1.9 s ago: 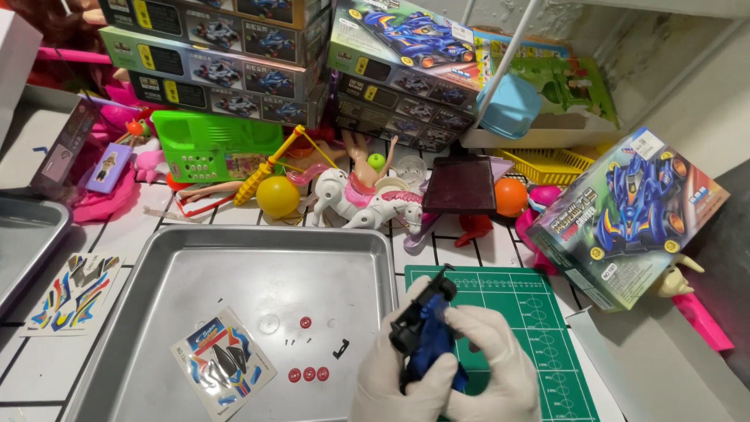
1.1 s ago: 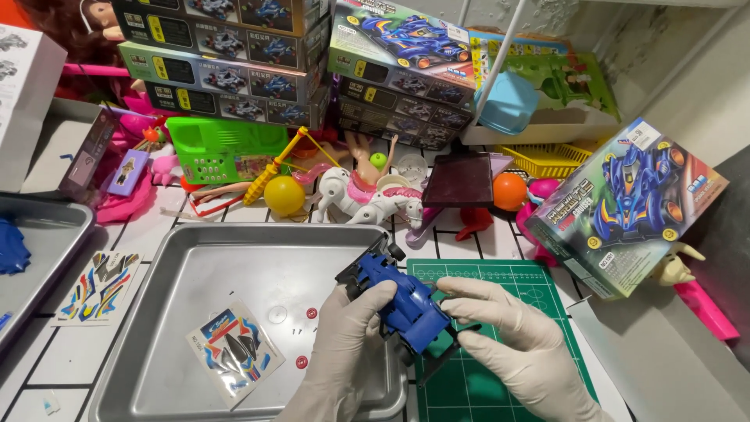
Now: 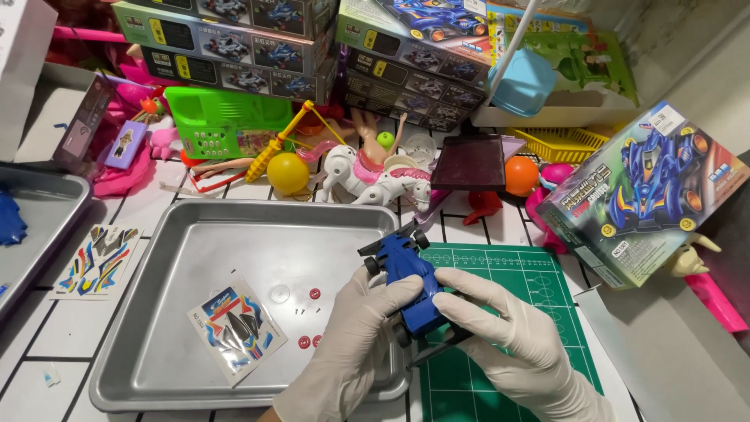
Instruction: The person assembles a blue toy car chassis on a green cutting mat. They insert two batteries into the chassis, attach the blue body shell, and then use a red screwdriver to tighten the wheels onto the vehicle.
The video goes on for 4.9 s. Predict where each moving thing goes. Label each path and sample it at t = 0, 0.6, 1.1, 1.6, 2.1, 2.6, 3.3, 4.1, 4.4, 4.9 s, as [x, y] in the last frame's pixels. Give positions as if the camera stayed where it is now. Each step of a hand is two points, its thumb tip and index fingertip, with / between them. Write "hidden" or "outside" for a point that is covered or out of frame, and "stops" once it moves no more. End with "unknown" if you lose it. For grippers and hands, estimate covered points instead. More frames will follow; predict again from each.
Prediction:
blue toy car: [412, 287] [416, 295] [404, 281] [232, 198] [350, 233] [452, 264] [458, 286] [456, 286] [455, 282] [456, 280]
small black plastic clip: hidden hidden hidden [353, 322] [409, 303] [503, 296] [488, 313] hidden hidden hidden
left hand: [422, 277]/[404, 252] [424, 285]/[380, 239] [411, 279]/[393, 227] [253, 199]/[201, 168] [352, 230]/[321, 198] [449, 252]/[421, 213] [446, 269]/[427, 246] [448, 269]/[421, 245] [447, 267]/[418, 241] [450, 268]/[416, 239]
right hand: [454, 325]/[443, 301] [465, 328]/[442, 306] [450, 323]/[449, 294] [360, 324]/[349, 318] [412, 312]/[412, 300] [506, 303]/[516, 291] [487, 324]/[524, 289] [504, 341]/[504, 290] [506, 335]/[501, 290] [491, 335]/[496, 292]

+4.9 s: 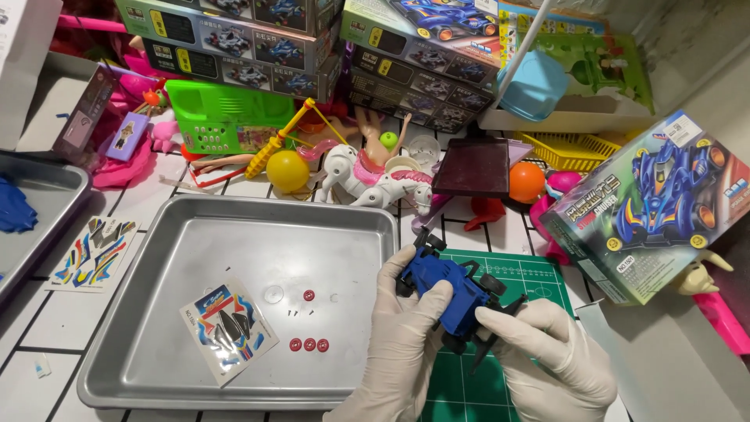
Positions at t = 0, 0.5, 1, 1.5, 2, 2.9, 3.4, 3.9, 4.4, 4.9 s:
left hand: [445, 281]/[413, 248] [451, 281]/[414, 249] [458, 287]/[420, 256] [462, 290]/[424, 257] [462, 290]/[430, 261] [463, 293]/[425, 257] stops
right hand: [485, 353]/[492, 309] [506, 310]/[482, 304] [513, 309]/[486, 309] [512, 317]/[482, 316] [512, 322]/[487, 316] [508, 332]/[492, 321] [528, 323]/[507, 316] [509, 347]/[497, 326] [505, 336]/[510, 323] [519, 326]/[508, 327]

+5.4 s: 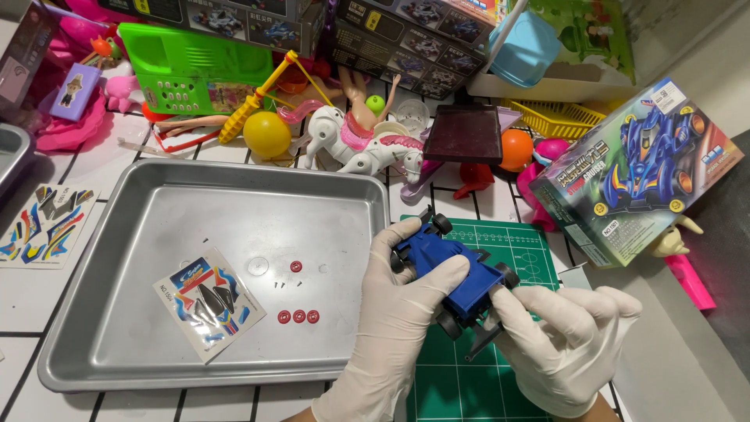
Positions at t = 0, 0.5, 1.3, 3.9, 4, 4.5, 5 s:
blue toy car: [452, 273] [450, 273] [451, 250] [488, 296] [478, 300] [98, 124] [138, 133]
left hand: [462, 261]/[420, 224] [460, 258]/[420, 224] [475, 264]/[416, 190] [459, 355]/[463, 221] [463, 351]/[490, 248] [61, 107]/[117, 67] [103, 99]/[123, 83]
right hand: [511, 293]/[502, 293] [511, 297]/[494, 287] [473, 294]/[467, 233] unknown

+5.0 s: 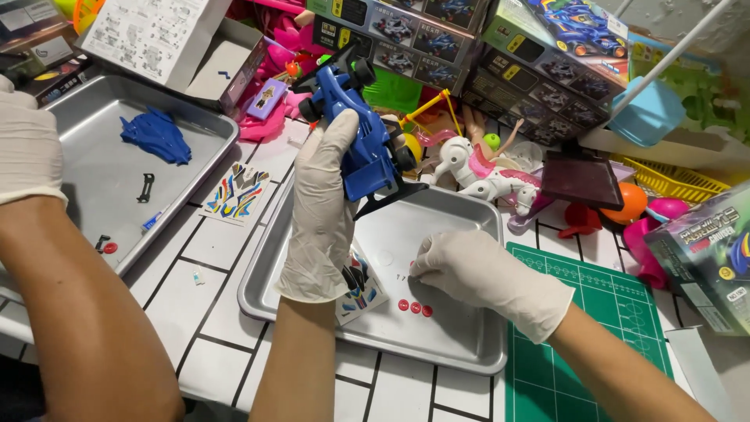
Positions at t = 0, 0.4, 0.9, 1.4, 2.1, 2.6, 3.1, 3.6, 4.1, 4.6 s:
blue toy car: [359, 138] [366, 138] [430, 172] [572, 336] [568, 327] [571, 329] [569, 331] [576, 330] [573, 332] [537, 300]
small red roller: [412, 265] [415, 262] [513, 285] [658, 318] [633, 340] [636, 342] [634, 344] [632, 342] [634, 340] [604, 277]
left hand: [357, 112]/[353, 101] [364, 117]/[356, 107] [459, 164]/[444, 141] [617, 344]/[586, 301] [592, 351]/[582, 318] [597, 356]/[589, 327] [594, 362]/[585, 327] [603, 359]/[592, 328] [606, 361]/[592, 325] [577, 304]/[555, 267]
right hand: [426, 274]/[410, 272] [422, 262]/[413, 258] [462, 264]/[452, 248] [656, 324]/[665, 310] [637, 344]/[643, 327] [639, 347]/[643, 328] [633, 350]/[642, 329] [633, 347]/[641, 328] [631, 342]/[643, 326] [638, 332]/[662, 303]

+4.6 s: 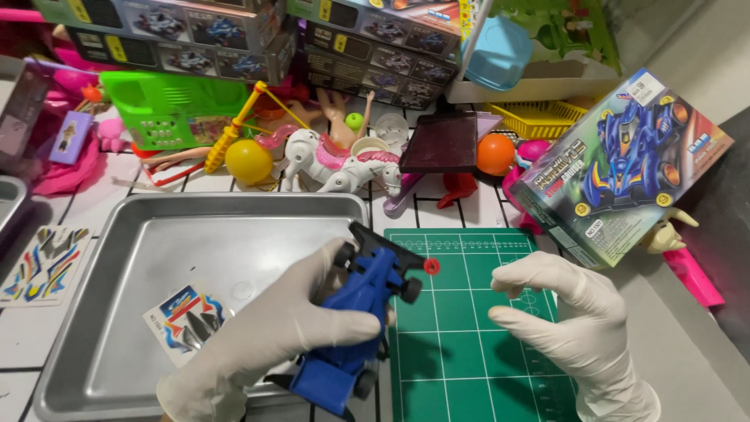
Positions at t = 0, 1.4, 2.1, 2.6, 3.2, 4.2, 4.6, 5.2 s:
blue toy car: [355, 319] [282, 306] [432, 390] [431, 393] [430, 396] [419, 389] [285, 304] [258, 287]
small red roller: [431, 266] [362, 240] [500, 400] [503, 404] [501, 403] [500, 391] [368, 244] [330, 223]
small red roller: hidden hidden [464, 313] [453, 327] [449, 330] [439, 314] [274, 205] [228, 198]
left hand: [379, 321]/[388, 265] [302, 304]/[325, 233] outside/[456, 368] outside/[460, 364] outside/[453, 374] outside/[446, 365] [306, 302]/[318, 253] [270, 285]/[292, 243]
right hand: [487, 311]/[500, 274] [341, 308]/[339, 262] [471, 310]/[463, 303] [459, 324]/[449, 320] [453, 324]/[439, 318] [480, 274]/[469, 263] [374, 315]/[366, 298] [282, 323]/[271, 295]

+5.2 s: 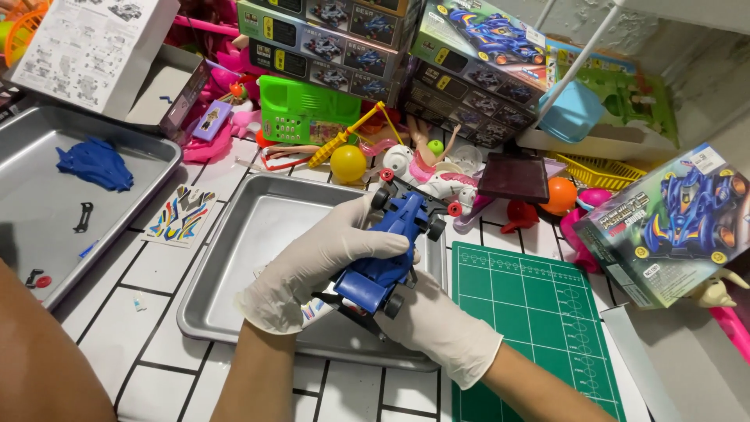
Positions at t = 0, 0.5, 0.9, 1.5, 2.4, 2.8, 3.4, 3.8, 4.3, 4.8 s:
blue toy car: [387, 249] [438, 285] [465, 267] [453, 256] [454, 259] [455, 259] [452, 259] [410, 220] [366, 195] [386, 197]
small red roller: [455, 209] [511, 258] [496, 211] [474, 195] [475, 198] [476, 197] [472, 198] [427, 153] [380, 134] [385, 131]
small red roller: [387, 176] [448, 213] [434, 208] [413, 202] [412, 204] [413, 204] [411, 205] [361, 166] [317, 149] [327, 164]
small red roller: hidden hidden [528, 303] [511, 311] [515, 312] [516, 312] [512, 308] [468, 267] [421, 245] [451, 234]
left hand: [407, 245]/[411, 222] [468, 287]/[468, 256] [486, 251]/[466, 235] [470, 237]/[447, 216] [471, 240]/[449, 218] [472, 240]/[450, 218] [469, 240]/[447, 218] [423, 198]/[404, 183] [376, 172]/[366, 158] [392, 176]/[382, 163]
right hand: [366, 297]/[360, 272] [500, 291]/[496, 280] [523, 314]/[519, 298] [501, 326]/[500, 311] [506, 324]/[504, 312] [508, 324]/[505, 311] [505, 335]/[512, 302] [518, 292]/[517, 276] [362, 314]/[350, 303] [373, 324]/[376, 314]

